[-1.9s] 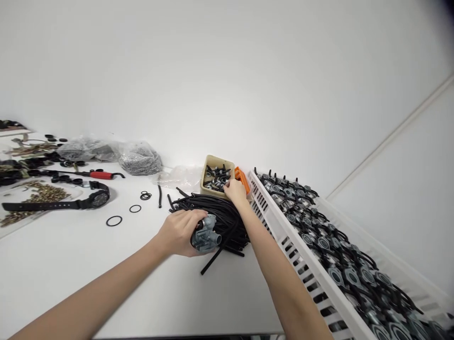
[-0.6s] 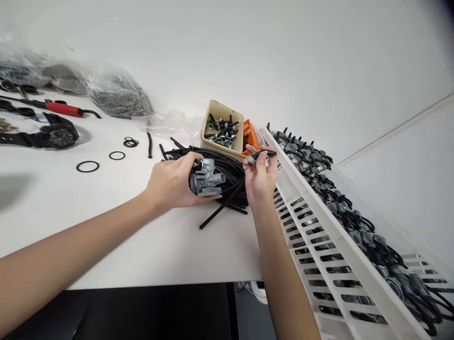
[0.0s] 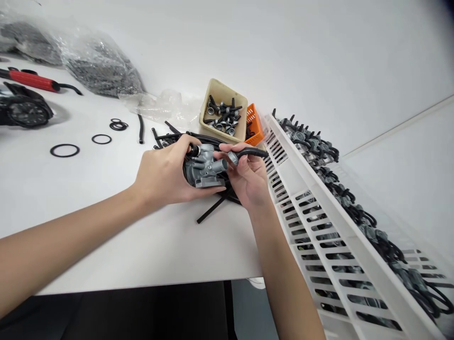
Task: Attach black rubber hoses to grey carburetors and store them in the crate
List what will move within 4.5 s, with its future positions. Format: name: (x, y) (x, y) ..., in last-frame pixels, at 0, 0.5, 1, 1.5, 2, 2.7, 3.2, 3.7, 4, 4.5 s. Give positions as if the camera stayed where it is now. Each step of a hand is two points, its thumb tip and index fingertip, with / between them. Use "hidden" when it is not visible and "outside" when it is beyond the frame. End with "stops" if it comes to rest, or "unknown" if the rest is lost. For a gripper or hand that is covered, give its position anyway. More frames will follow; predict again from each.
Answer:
metal cap with curved black rubber sleeve: (247, 153) (238, 156) stops
right hand: (241, 155)/(233, 151) (231, 159)/(224, 154) (228, 160)/(223, 155) (227, 162)/(222, 156) (225, 161)/(221, 155) (224, 160)/(220, 154) (224, 161)/(221, 153) (223, 162)/(222, 154) (220, 162)/(221, 154) (218, 164)/(219, 153)

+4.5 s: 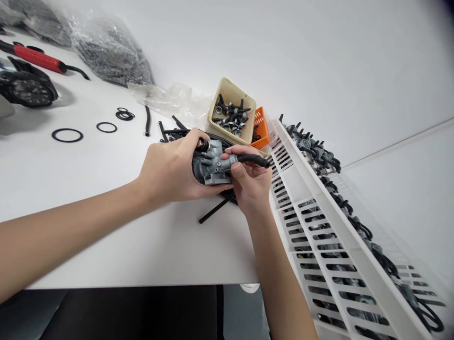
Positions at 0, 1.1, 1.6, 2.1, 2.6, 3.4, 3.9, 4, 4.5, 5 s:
metal cap with curved black rubber sleeve: (250, 159) (246, 153) (244, 152) (244, 151) (246, 151) (247, 151) (247, 152) (247, 152) (247, 147) (247, 148)
right hand: (231, 164)/(231, 152) (244, 159)/(230, 147) (237, 160)/(230, 149) (234, 162)/(232, 150) (232, 162)/(235, 153) (230, 162)/(237, 154) (227, 162)/(239, 154) (227, 162)/(236, 153) (244, 155)/(233, 145) (238, 161)/(236, 149)

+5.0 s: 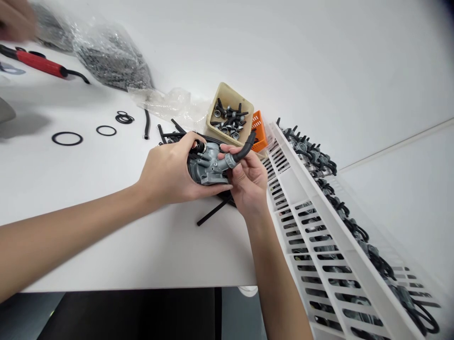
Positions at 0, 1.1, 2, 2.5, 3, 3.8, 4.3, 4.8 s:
metal cap with curved black rubber sleeve: (243, 152) (245, 161) (246, 155) (245, 157) (245, 159) (245, 156) (242, 154) (241, 154)

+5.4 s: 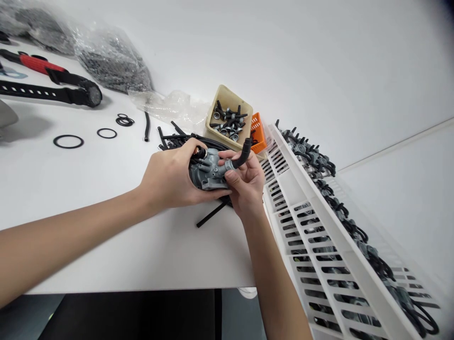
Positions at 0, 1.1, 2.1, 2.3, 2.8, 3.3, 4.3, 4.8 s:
right hand: (225, 170)/(234, 161) (234, 161)/(229, 149) (226, 168)/(229, 155) (221, 169)/(229, 160) (217, 168)/(226, 162) (232, 164)/(227, 150) (219, 169)/(232, 162) (240, 162)/(228, 160)

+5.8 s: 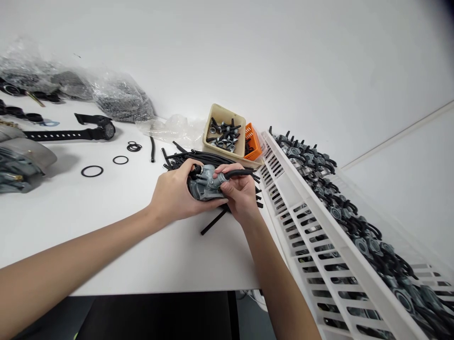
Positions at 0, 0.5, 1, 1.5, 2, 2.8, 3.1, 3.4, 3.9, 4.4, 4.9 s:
metal cap with curved black rubber sleeve: (236, 174) (236, 175) (237, 178) (232, 172) (230, 173) (230, 166) (230, 168) (232, 171) (229, 166) (232, 169) (232, 170)
right hand: (221, 184)/(224, 174) (218, 187)/(226, 175) (213, 189)/(223, 171) (223, 179)/(224, 170) (219, 183)/(226, 173) (219, 180)/(225, 170) (217, 180)/(226, 171) (215, 182)/(220, 170) (225, 176)/(221, 164) (222, 179)/(224, 169) (221, 180)/(224, 170)

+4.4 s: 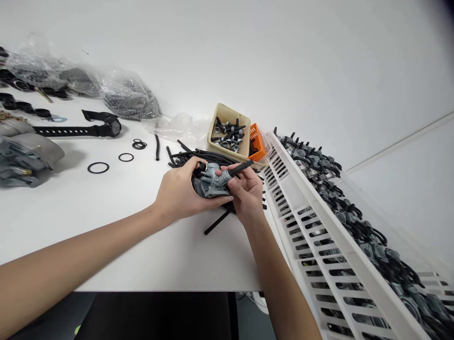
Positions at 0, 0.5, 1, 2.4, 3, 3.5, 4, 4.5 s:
grey carburetor: (209, 180) (210, 181) (211, 182) (165, 130) (174, 138) (178, 144) (187, 150) (192, 156)
metal cap with curved black rubber sleeve: (238, 169) (238, 170) (239, 169) (139, 101) (151, 99) (157, 101) (172, 111) (180, 115)
long black rubber hose: hidden hidden hidden hidden (255, 165) (290, 168) (282, 170) (256, 178)
left hand: (224, 197)/(208, 168) (224, 196)/(209, 169) (225, 197)/(210, 170) (138, 116)/(169, 117) (152, 120)/(173, 123) (162, 125)/(180, 129) (180, 132)/(191, 139) (189, 138)/(193, 145)
right hand: (228, 179)/(230, 169) (227, 180)/(230, 170) (226, 178)/(229, 170) (228, 201)/(229, 198) (271, 173)/(271, 170) (294, 165)/(290, 161) (273, 163)/(268, 158) (224, 169)/(218, 171)

